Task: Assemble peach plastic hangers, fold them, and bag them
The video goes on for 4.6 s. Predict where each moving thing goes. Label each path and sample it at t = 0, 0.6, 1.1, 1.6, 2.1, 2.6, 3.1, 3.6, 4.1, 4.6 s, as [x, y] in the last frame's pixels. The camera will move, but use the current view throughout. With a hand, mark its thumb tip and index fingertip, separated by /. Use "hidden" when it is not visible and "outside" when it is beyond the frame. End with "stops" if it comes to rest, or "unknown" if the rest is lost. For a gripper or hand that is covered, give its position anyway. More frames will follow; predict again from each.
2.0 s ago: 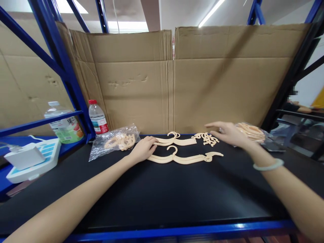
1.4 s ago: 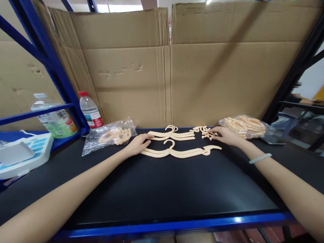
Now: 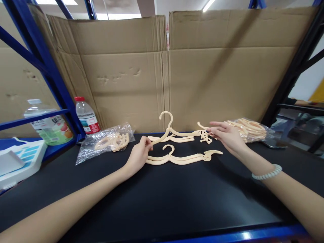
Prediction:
peach plastic hanger: [169, 132] [175, 136] [175, 137] [176, 138] [176, 138] [175, 136] [170, 138] [160, 141] [171, 155] [171, 156]
small peach hanger end piece: [204, 128] [208, 128] [207, 137] [205, 140] [207, 137] [207, 136] [205, 135] [204, 140] [211, 154] hidden
left hand: [149, 145]/[150, 146] [152, 148]/[152, 148] [151, 148]/[151, 148] [151, 147]/[152, 147] [151, 147]/[152, 147] [151, 147]/[153, 148] [157, 151]/[156, 152] [145, 154]/[141, 158] [149, 165]/[147, 168] [159, 173]/[158, 166]
right hand: [210, 129]/[210, 124] [204, 138]/[206, 136] [204, 142]/[206, 143] [202, 145]/[207, 146] [200, 143]/[205, 144] [199, 144]/[205, 144] [198, 142]/[202, 143] [208, 139]/[205, 137] [218, 159]/[217, 158] [202, 153]/[195, 148]

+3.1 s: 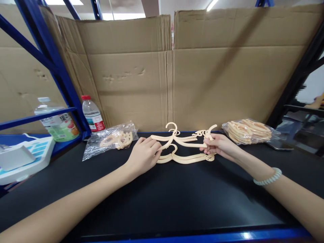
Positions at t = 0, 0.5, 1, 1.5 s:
peach plastic hanger: [173, 137] [164, 139] [174, 154] [174, 154]
small peach hanger end piece: [209, 134] [207, 139] [214, 154] hidden
left hand: [160, 149]/[159, 151] [149, 152]/[145, 156] [152, 163]/[151, 166] [162, 171]/[161, 164]
right hand: [201, 142]/[206, 143] [212, 139]/[208, 137] [221, 159]/[220, 158] [205, 152]/[198, 147]

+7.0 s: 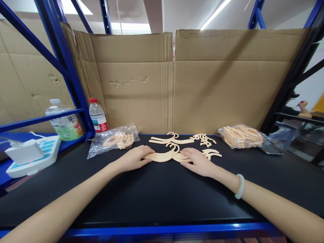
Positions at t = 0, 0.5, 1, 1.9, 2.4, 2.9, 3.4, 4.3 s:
peach plastic hanger: [173, 140] [173, 140] [173, 140] [173, 139] [172, 130] [172, 140] [174, 141] [171, 143]
left hand: [151, 159]/[156, 154] [147, 148]/[152, 147] [144, 146]/[149, 150] [157, 141]/[158, 142] [156, 142]/[160, 138] [157, 154]/[161, 151] [156, 155]/[161, 153] [152, 154]/[156, 153]
right hand: [181, 162]/[178, 154] [184, 157]/[180, 151] [200, 141]/[197, 141] [191, 142]/[190, 142] [197, 137]/[197, 139] [214, 141]/[210, 140] [214, 141]/[214, 143] [199, 145]/[202, 144]

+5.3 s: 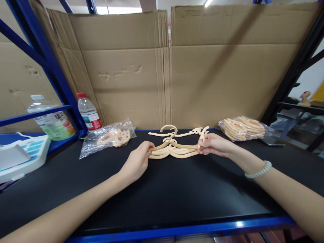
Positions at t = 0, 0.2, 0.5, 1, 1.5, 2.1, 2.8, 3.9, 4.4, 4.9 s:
peach plastic hanger: [170, 141] [170, 140] [168, 138] [167, 134] [160, 133] [165, 146] [171, 147] stops
small peach hanger end piece: [203, 136] [203, 135] [202, 134] [203, 133] [204, 131] [207, 144] stops
left hand: [149, 152]/[154, 151] [148, 152]/[153, 150] [146, 151]/[152, 150] [150, 150]/[153, 148] [147, 148]/[150, 146] [146, 153]/[148, 155] [147, 159]/[149, 161] [148, 158]/[153, 156] [149, 158]/[153, 157] [145, 155]/[149, 154]
right hand: [196, 147]/[202, 144] [194, 147]/[201, 143] [194, 146]/[200, 143] [193, 144]/[199, 142] [199, 134]/[197, 135] [208, 143]/[208, 144] [212, 152]/[212, 151] [213, 151]/[215, 149] [209, 137]/[215, 141] [210, 134]/[216, 139]

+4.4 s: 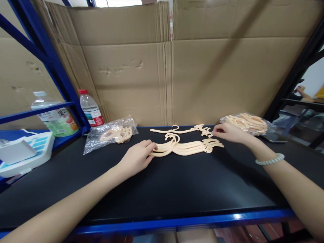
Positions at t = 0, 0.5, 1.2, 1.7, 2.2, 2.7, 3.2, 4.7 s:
left hand: [151, 154]/[155, 153] [147, 151]/[151, 149] [148, 155]/[152, 146] [148, 153]/[151, 146] [147, 152]/[148, 150] [148, 149]/[146, 150] [147, 149]/[148, 148] [143, 154]/[146, 145]
right hand: [211, 133]/[216, 137] [211, 131]/[217, 135] [212, 130]/[216, 135] [212, 131]/[215, 135] [214, 152]/[212, 141] [214, 146]/[215, 141] [214, 144]/[217, 142] [212, 134]/[215, 136]

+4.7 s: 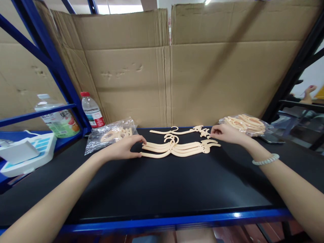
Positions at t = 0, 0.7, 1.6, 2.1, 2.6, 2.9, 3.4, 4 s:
peach plastic hanger: [173, 131] [173, 131] [173, 131] [174, 129] [173, 129] [170, 132] [171, 133] [171, 138]
small peach hanger end piece: [205, 134] [205, 134] [204, 134] [206, 132] [212, 122] [205, 132] [211, 130] [209, 130]
left hand: [142, 155]/[146, 146] [146, 143]/[143, 145] [159, 132]/[161, 131] [160, 129]/[161, 130] [158, 137]/[159, 137] [155, 145]/[157, 143] [156, 145]/[159, 143] [156, 146]/[158, 145]
right hand: [210, 135]/[213, 137] [209, 130]/[209, 130] [203, 135]/[199, 134] [204, 129]/[201, 131] [219, 115]/[215, 116] [203, 132]/[205, 126] [201, 136]/[203, 133] [200, 139]/[201, 136]

